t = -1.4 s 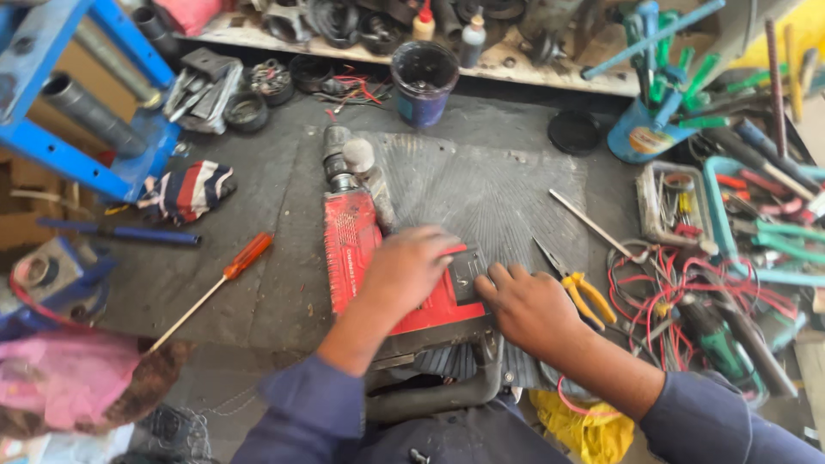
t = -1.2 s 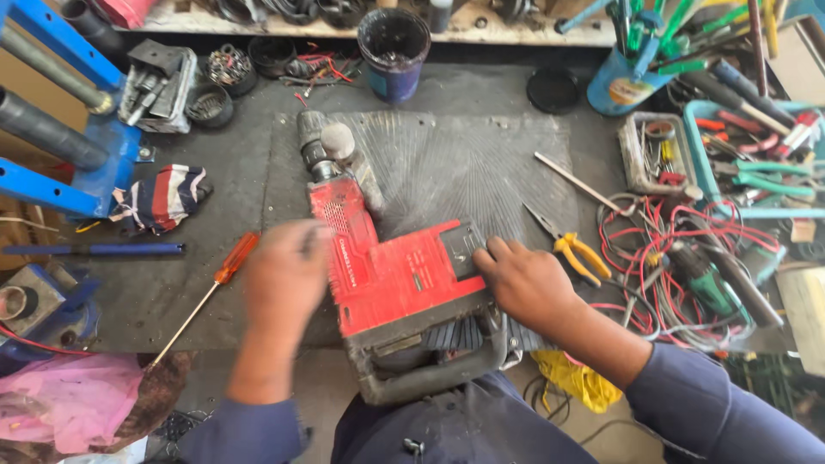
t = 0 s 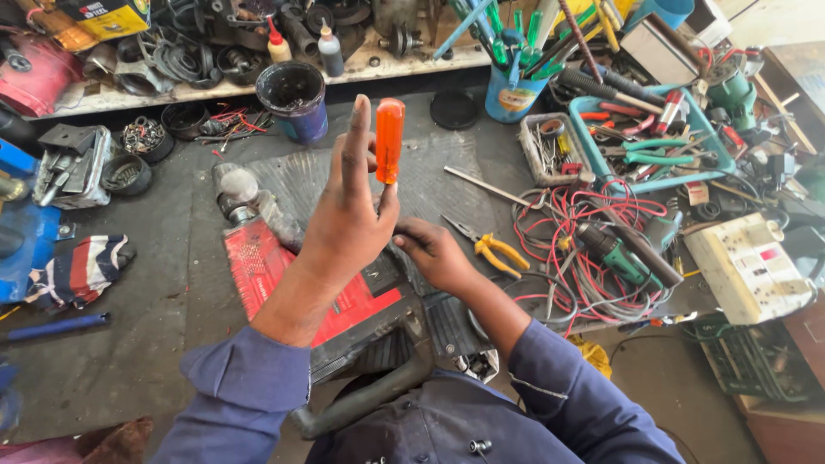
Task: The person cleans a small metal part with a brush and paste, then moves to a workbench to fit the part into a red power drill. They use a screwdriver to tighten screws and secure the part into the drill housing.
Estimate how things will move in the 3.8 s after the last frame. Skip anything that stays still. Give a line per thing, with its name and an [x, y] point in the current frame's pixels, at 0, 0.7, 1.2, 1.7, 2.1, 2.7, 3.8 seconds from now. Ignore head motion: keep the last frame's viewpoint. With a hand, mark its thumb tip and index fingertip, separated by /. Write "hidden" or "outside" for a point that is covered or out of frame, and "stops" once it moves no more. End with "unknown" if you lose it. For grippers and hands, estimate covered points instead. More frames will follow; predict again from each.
orange-handled screwdriver: [385, 183] [378, 169] [383, 159] [391, 163] [387, 164] [367, 161] [366, 172]
left hand: [391, 185]/[352, 96] [393, 180]/[367, 114] [404, 158]/[377, 95] [414, 165]/[392, 111] [406, 183]/[348, 133] [380, 194]/[353, 139] [380, 185]/[368, 145]
right hand: [395, 242]/[388, 228] [385, 246]/[377, 236] [383, 250]/[381, 243] [383, 250]/[378, 239] [385, 249]/[381, 241] [389, 245]/[379, 238] [379, 251]/[377, 242]

